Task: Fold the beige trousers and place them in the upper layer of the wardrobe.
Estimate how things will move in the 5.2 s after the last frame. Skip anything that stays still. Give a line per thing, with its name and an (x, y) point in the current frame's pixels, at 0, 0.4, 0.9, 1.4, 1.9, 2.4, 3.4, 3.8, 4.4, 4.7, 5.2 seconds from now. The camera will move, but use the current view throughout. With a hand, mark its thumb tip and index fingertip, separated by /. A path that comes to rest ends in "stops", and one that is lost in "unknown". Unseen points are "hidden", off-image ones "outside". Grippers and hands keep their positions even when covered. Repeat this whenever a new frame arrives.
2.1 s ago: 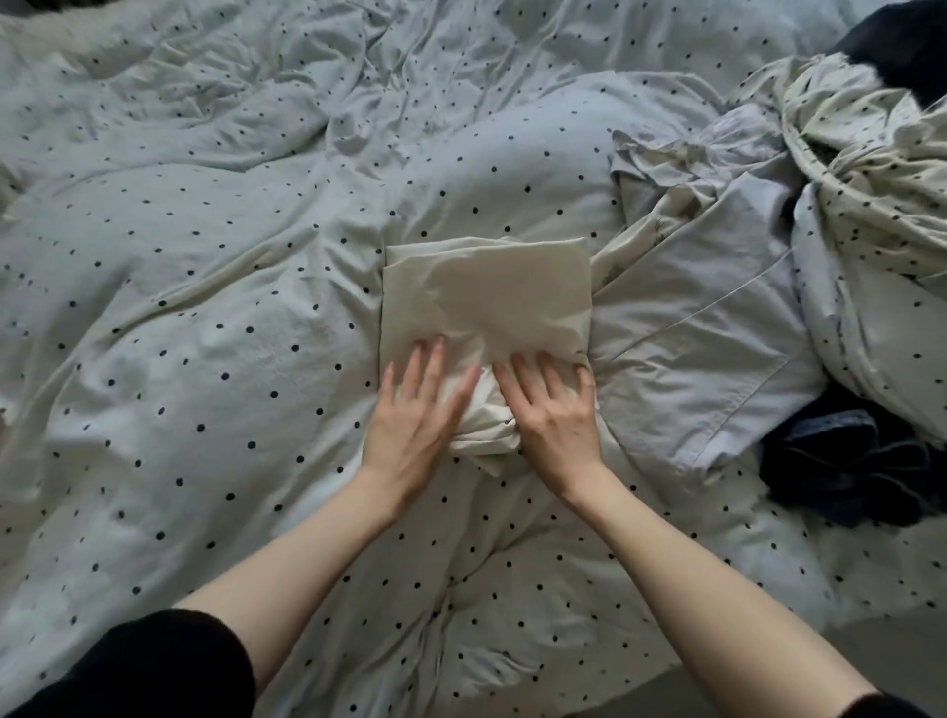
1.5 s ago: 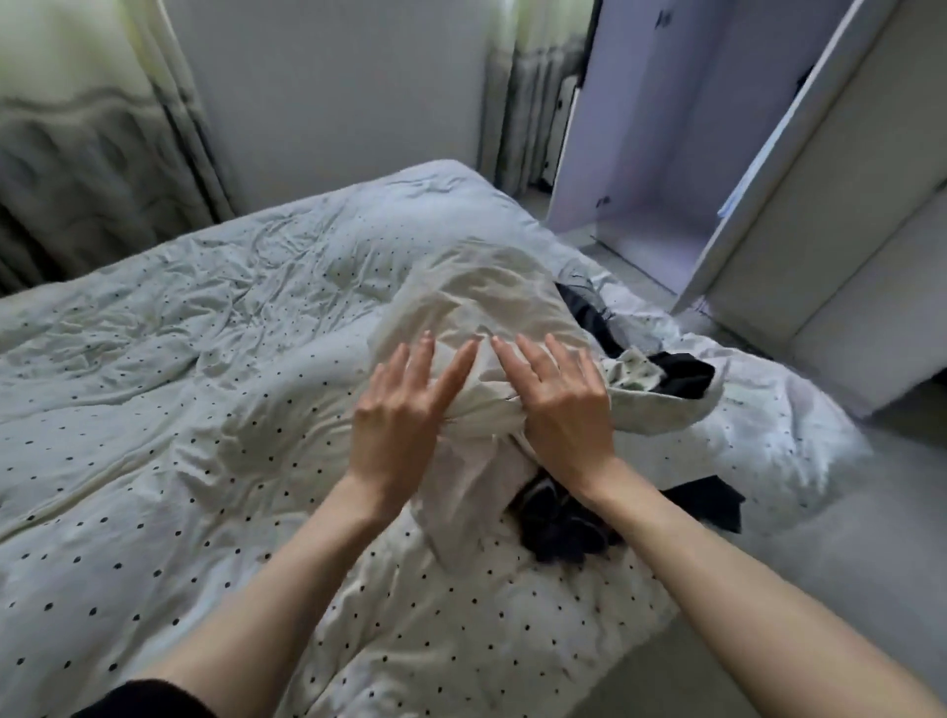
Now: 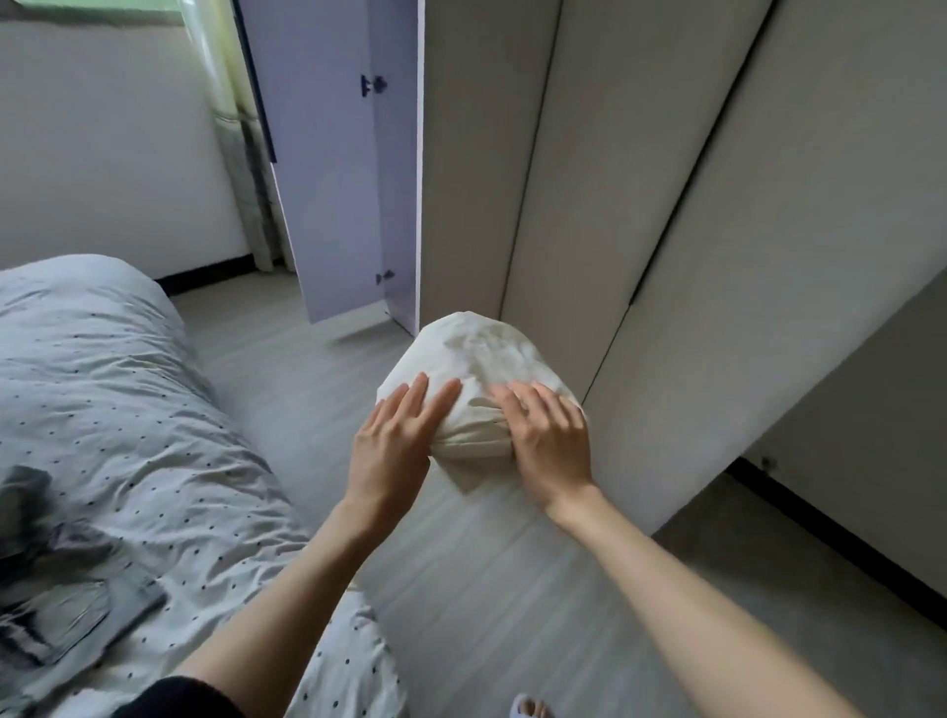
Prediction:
beige trousers: (476, 385) (386, 286) (279, 144) (312, 1) outside outside outside outside outside hidden hidden
left hand: (404, 454)/(447, 397) (356, 309)/(369, 270) (233, 139)/(253, 111) outside outside outside outside outside outside (381, 80)/(373, 68) (258, 202)/(240, 201)
right hand: (512, 410)/(497, 399) (435, 276)/(417, 269) (310, 135)/(296, 123) outside outside outside outside outside outside (371, 109)/(384, 119) (211, 234)/(224, 251)

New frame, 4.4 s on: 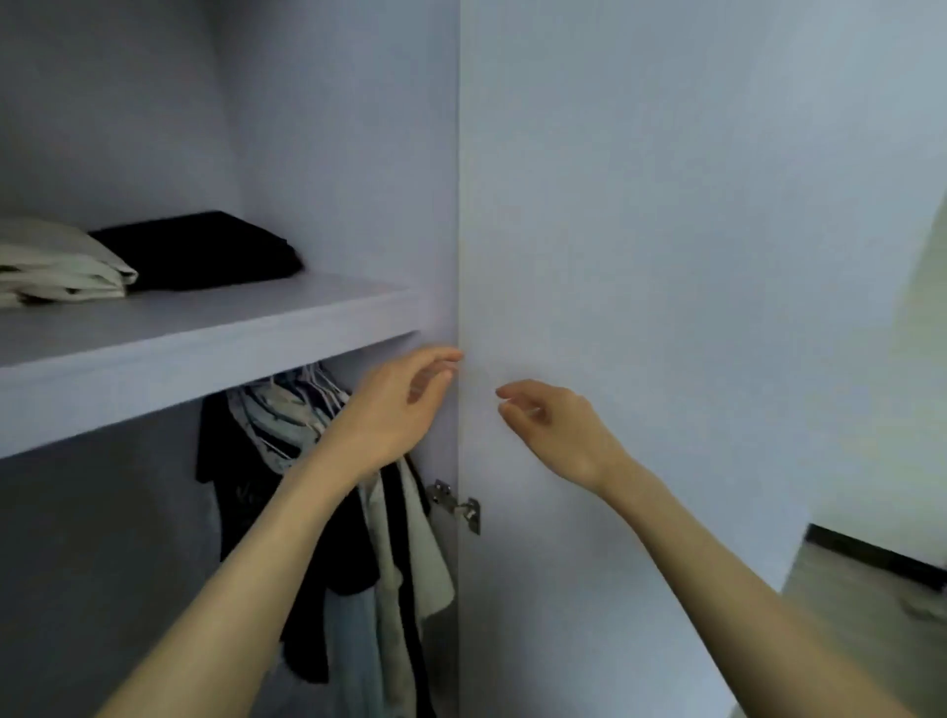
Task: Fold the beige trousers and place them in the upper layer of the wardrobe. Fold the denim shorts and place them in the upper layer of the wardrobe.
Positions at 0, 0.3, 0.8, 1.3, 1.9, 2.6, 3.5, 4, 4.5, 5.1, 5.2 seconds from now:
left hand: (447, 372)/(466, 353) (793, 679)/(838, 674) outside outside outside outside outside outside outside outside outside
right hand: (501, 403)/(489, 390) outside/(823, 692) outside outside outside outside outside outside outside outside outside

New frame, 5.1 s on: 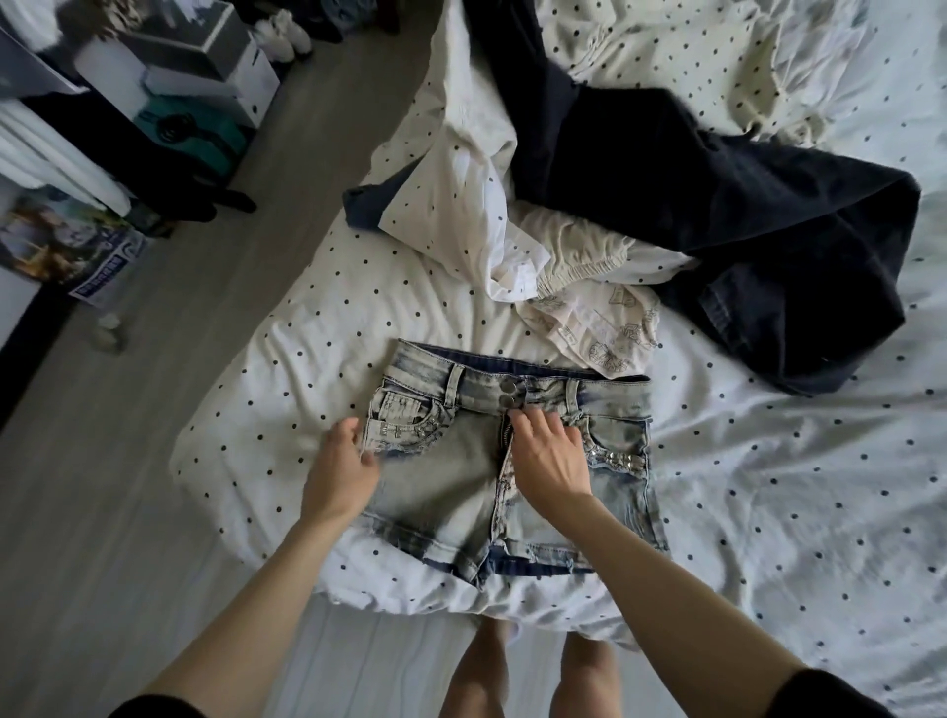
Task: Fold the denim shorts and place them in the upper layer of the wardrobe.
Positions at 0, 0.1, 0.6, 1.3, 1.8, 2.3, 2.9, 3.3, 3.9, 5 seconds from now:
faded denim shorts: (500, 459) (502, 458) (508, 465) (497, 458) (498, 462) (570, 454) (574, 465) (569, 472) (581, 401) (570, 417)
left hand: (365, 449)/(356, 426) (381, 438)/(373, 389) (502, 447)/(508, 402) (437, 454)/(445, 431) (409, 434)/(401, 429) (636, 482)/(638, 448) (541, 514)/(529, 459) (515, 512)/(501, 529) (492, 395)/(504, 390) (534, 450)/(523, 407)
right hand: (523, 438)/(512, 404) (537, 417)/(526, 369) (562, 394)/(541, 371) (529, 423)/(526, 407) (502, 469)/(507, 432) (677, 464)/(656, 470) (637, 507)/(653, 474) (635, 520)/(659, 512) (668, 389)/(661, 389) (609, 441)/(586, 404)

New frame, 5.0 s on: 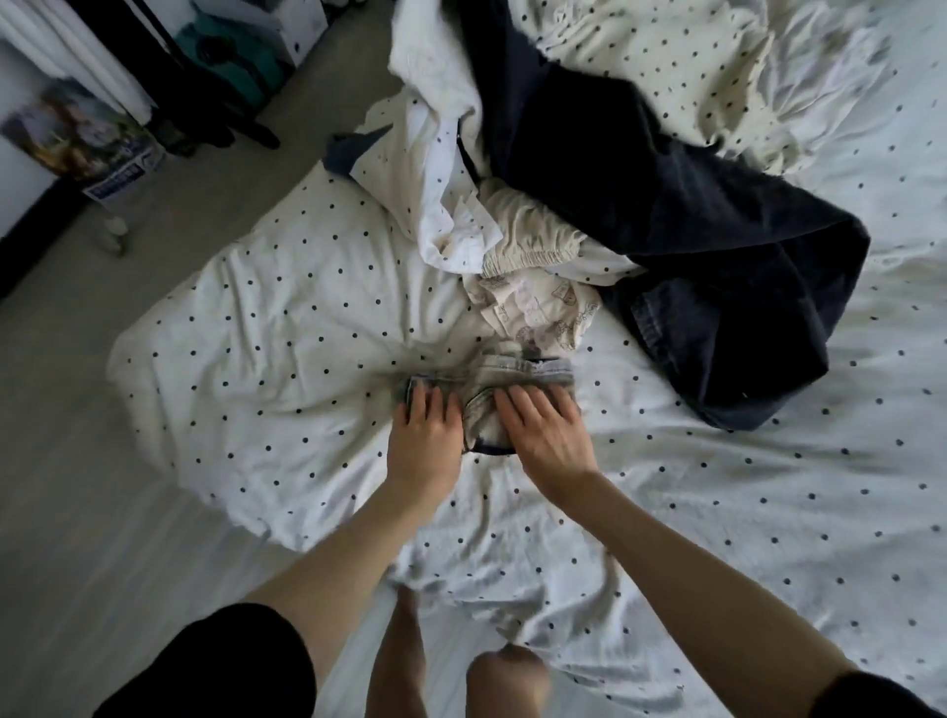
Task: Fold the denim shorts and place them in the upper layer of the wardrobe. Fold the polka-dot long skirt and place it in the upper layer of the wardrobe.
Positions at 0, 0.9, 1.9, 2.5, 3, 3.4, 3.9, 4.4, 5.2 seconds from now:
faded denim shorts: (485, 400) outside hidden hidden hidden hidden hidden hidden hidden
left hand: (444, 425)/(446, 382) outside unknown
right hand: (522, 433)/(507, 391) outside unknown

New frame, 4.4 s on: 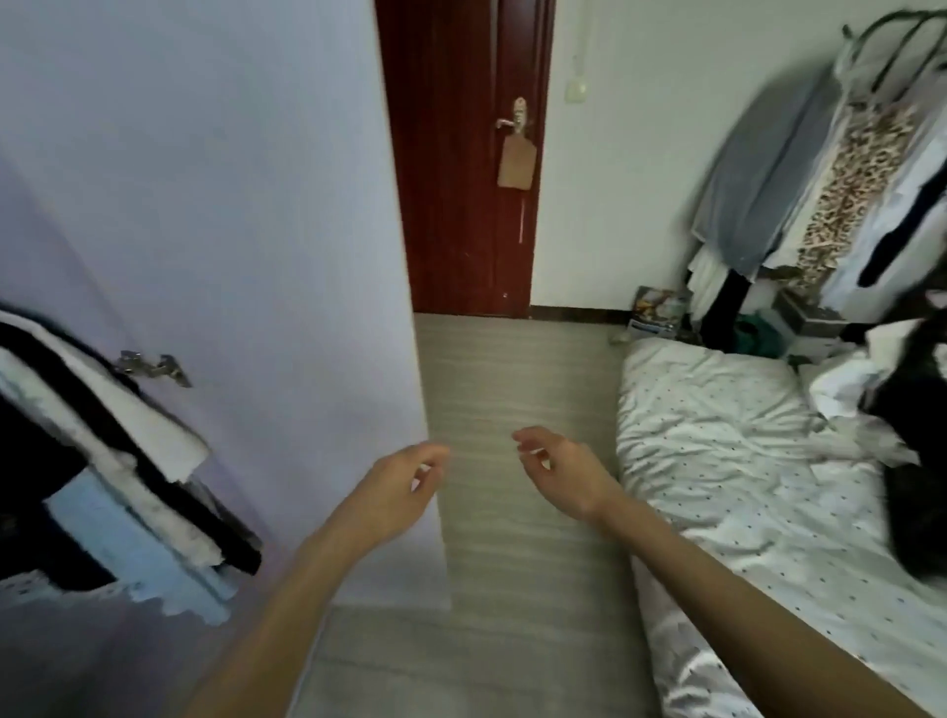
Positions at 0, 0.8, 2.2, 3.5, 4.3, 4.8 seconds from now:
cream polka-dot long skirt: hidden outside outside outside (931, 516) outside
left hand: (434, 465)/(451, 451) (812, 405)/(824, 408) (903, 314)/(916, 324) (943, 477)/outside (840, 485)/(858, 470) (863, 468)/(866, 473)
right hand: (522, 452)/(510, 436) (921, 422)/(910, 412) outside outside (919, 604)/(912, 607) (905, 550)/(921, 564)

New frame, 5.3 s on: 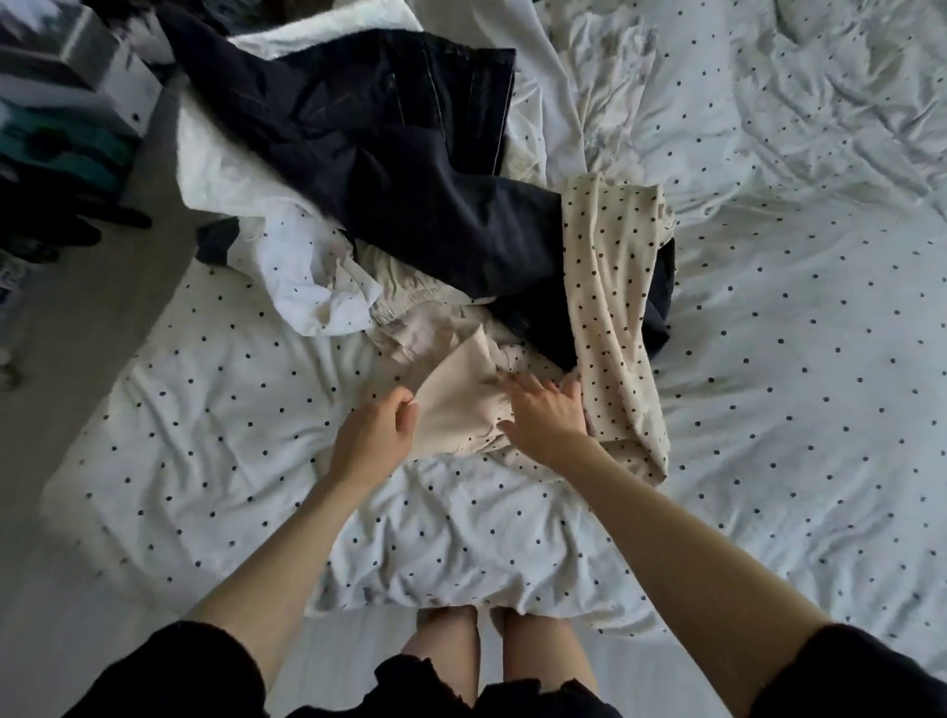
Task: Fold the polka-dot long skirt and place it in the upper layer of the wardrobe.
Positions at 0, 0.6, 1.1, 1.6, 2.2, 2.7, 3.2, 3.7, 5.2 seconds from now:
cream polka-dot long skirt: (599, 385) (599, 397) (599, 417) (527, 427) (585, 152) hidden hidden hidden (717, 269)
left hand: (410, 397)/(407, 399) (430, 504)/(411, 525) (385, 525)/(387, 531) (314, 460)/(318, 459) outside unknown
right hand: (495, 418)/(496, 371) (514, 466)/(500, 454) (471, 444)/(454, 414) (445, 341)/(452, 345) outside unknown

